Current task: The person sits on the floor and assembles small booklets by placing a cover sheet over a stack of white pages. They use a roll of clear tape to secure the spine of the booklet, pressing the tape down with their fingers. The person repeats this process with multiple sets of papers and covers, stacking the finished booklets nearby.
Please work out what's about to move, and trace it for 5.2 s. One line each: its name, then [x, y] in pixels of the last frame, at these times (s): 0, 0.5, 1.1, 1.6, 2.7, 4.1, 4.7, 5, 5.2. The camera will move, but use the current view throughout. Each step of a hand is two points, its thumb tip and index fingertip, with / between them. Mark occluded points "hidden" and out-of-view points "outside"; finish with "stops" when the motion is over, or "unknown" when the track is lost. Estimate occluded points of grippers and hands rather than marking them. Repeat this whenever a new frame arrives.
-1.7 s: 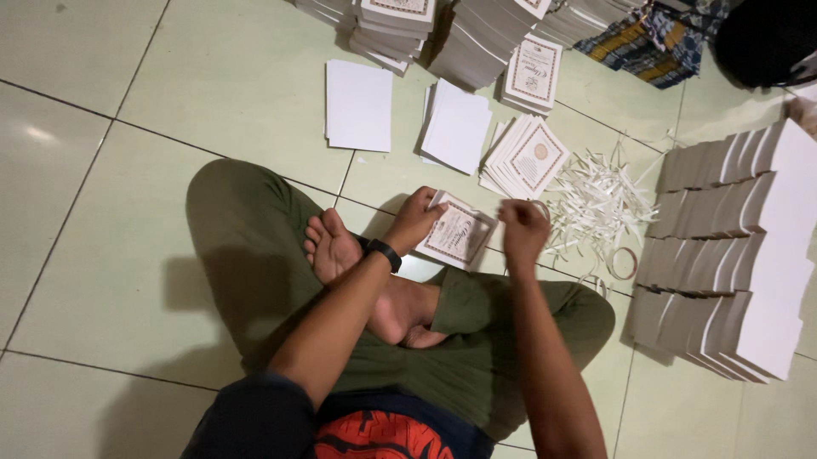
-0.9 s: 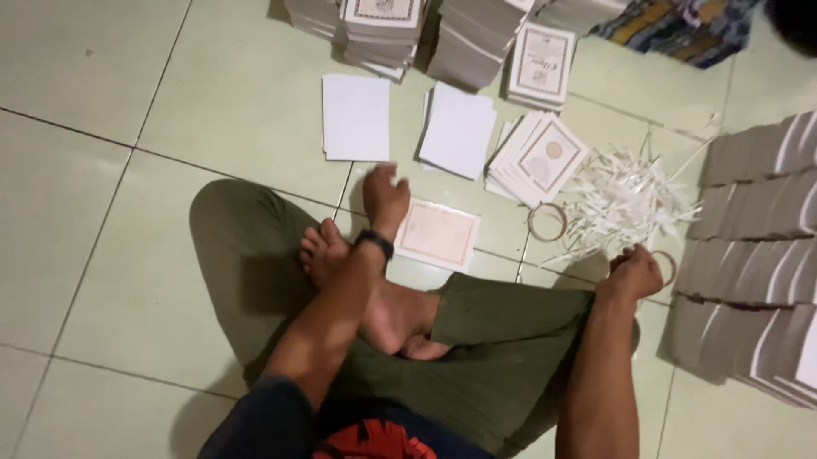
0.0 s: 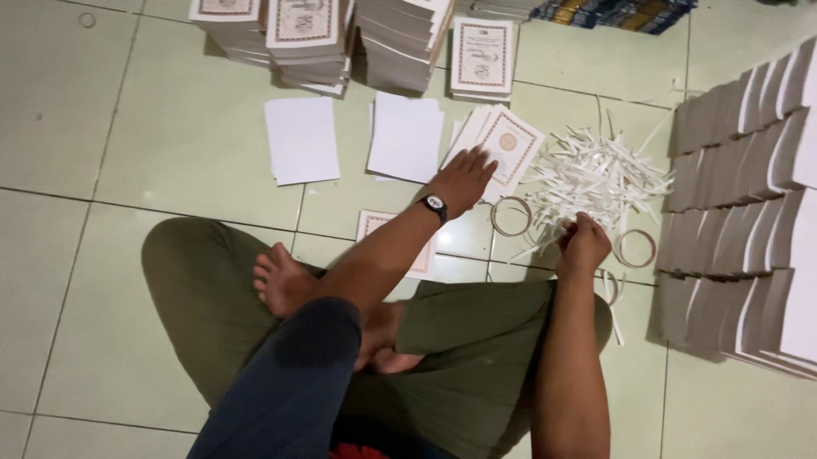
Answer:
cover sheet with round gold emblem: [506, 150] [501, 177] [534, 158] [455, 261] [388, 269] [395, 238] stops
left hand: [473, 209]/[497, 169] [479, 202]/[485, 198] [499, 182]/[498, 184] [421, 260]/[412, 261] [343, 241]/[349, 234] [359, 231]/[357, 224] stops
right hand: [584, 217]/[585, 217] [550, 212]/[548, 205] [556, 200]/[538, 206] [495, 249]/[494, 220] [425, 276]/[437, 263] [432, 245]/[439, 239] stops

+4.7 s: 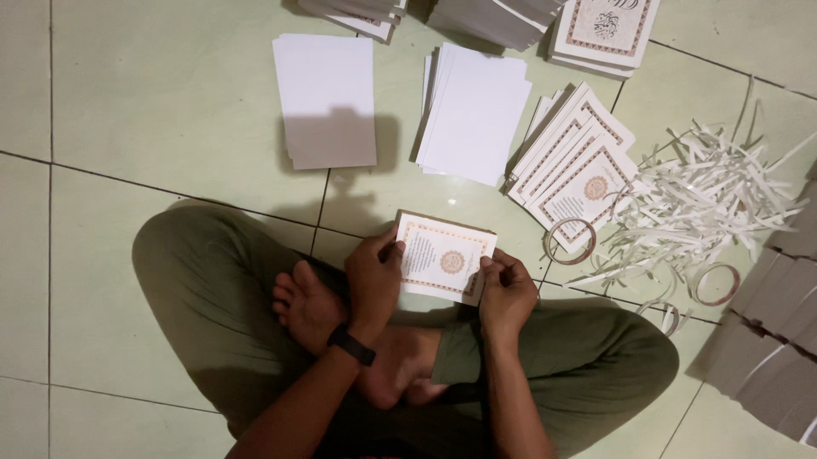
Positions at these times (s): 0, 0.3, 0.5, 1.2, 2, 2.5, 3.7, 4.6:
left hand: [400, 247]/[396, 232] [402, 248]/[396, 233] [401, 247]/[396, 233] [401, 247]/[397, 233] [401, 247]/[397, 231] [399, 244]/[396, 229] [422, 226]/[406, 220] [391, 251]/[394, 239]
right hand: [488, 266]/[495, 259] [486, 266]/[494, 260] [486, 265]/[494, 260] [486, 264]/[491, 259] [489, 266]/[493, 259] [490, 267]/[493, 262] [460, 235]/[495, 249] [565, 271]/[573, 269]

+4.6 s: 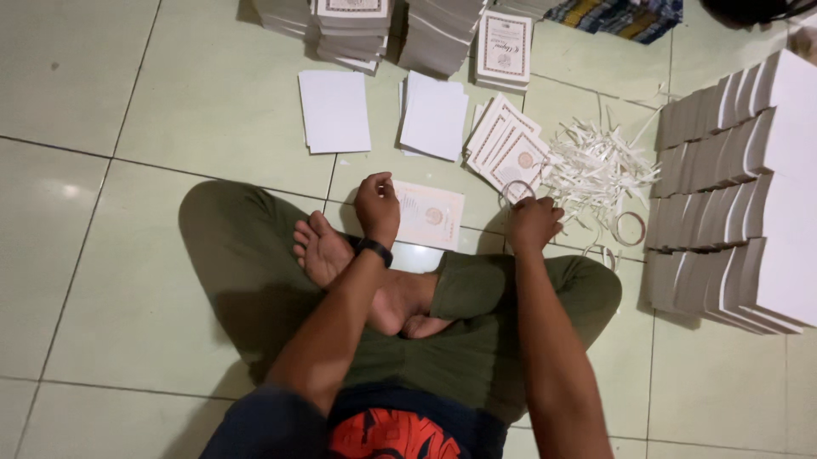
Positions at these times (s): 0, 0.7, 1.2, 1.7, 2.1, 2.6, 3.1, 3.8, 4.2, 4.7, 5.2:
thin roll of tape: [518, 196] [511, 208] [510, 207] [502, 203] [499, 202] [479, 205] [477, 207] [472, 207] stops
left hand: [388, 189]/[389, 183] [493, 227]/[495, 205] [490, 223]/[493, 214] [474, 216]/[480, 213] [473, 213]/[479, 209] [439, 205]/[439, 203] [393, 196]/[399, 197] [385, 186]/[392, 188] stops
right hand: [516, 217]/[521, 216] [496, 239]/[499, 232] [500, 240]/[497, 233] [491, 236]/[491, 229] [490, 234]/[488, 228] [465, 211]/[470, 210] [469, 208]/[469, 208] [467, 199]/[471, 202] stops

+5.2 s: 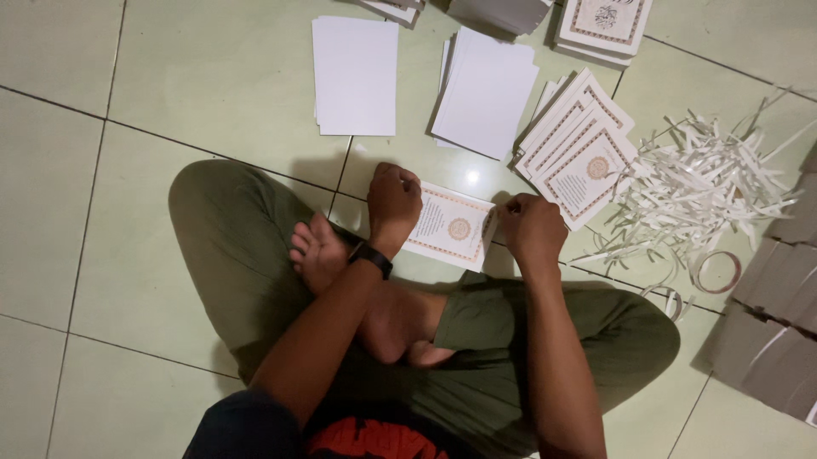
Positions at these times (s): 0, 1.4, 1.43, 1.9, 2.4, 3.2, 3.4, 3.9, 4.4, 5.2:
thin roll of tape: [506, 224] [510, 228] [509, 229] [512, 231] [512, 230] [516, 227] [515, 226] [532, 243] [480, 337] [455, 388]
left hand: [408, 189]/[414, 192] [465, 246]/[475, 202] [458, 244]/[468, 201] [421, 246]/[380, 202] [492, 258]/[497, 215] [494, 258]/[494, 217] [495, 260]/[496, 218] [495, 265]/[496, 222] [469, 367]/[479, 328] [450, 406]/[480, 400]
right hand: [507, 219]/[509, 217] [509, 222]/[508, 219] [510, 221]/[509, 219] [506, 221]/[510, 218] [503, 216]/[507, 215] [505, 222]/[511, 213] [504, 223]/[506, 215] [534, 237]/[536, 232] [538, 353]/[518, 334] [474, 424]/[499, 358]

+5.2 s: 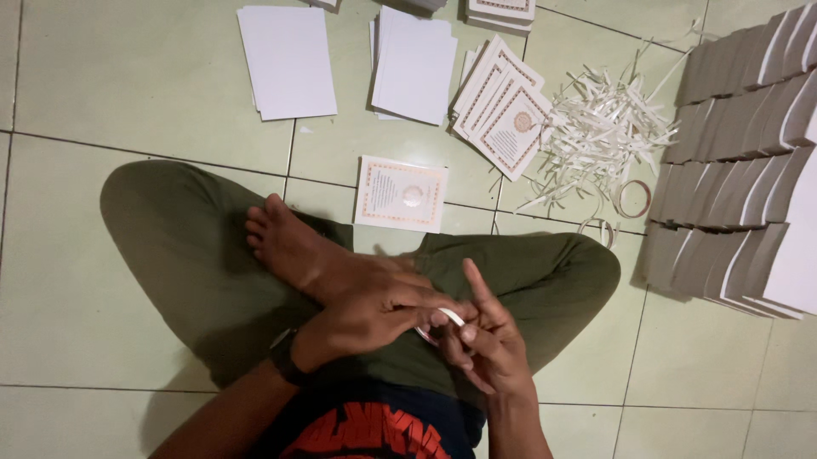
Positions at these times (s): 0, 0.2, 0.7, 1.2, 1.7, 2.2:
thin roll of tape: [440, 325] [508, 250] [538, 201] stops
left hand: [440, 320]/[466, 308] [437, 240]/[437, 211] [422, 206]/[424, 168] [417, 196]/[424, 165] [411, 193]/[423, 162] [369, 170]/[359, 167]
right hand: [465, 335]/[474, 273] [514, 250]/[526, 215] [444, 178]/[462, 174] [463, 171]/[460, 166] [449, 178]/[452, 170] [445, 172]/[448, 157]

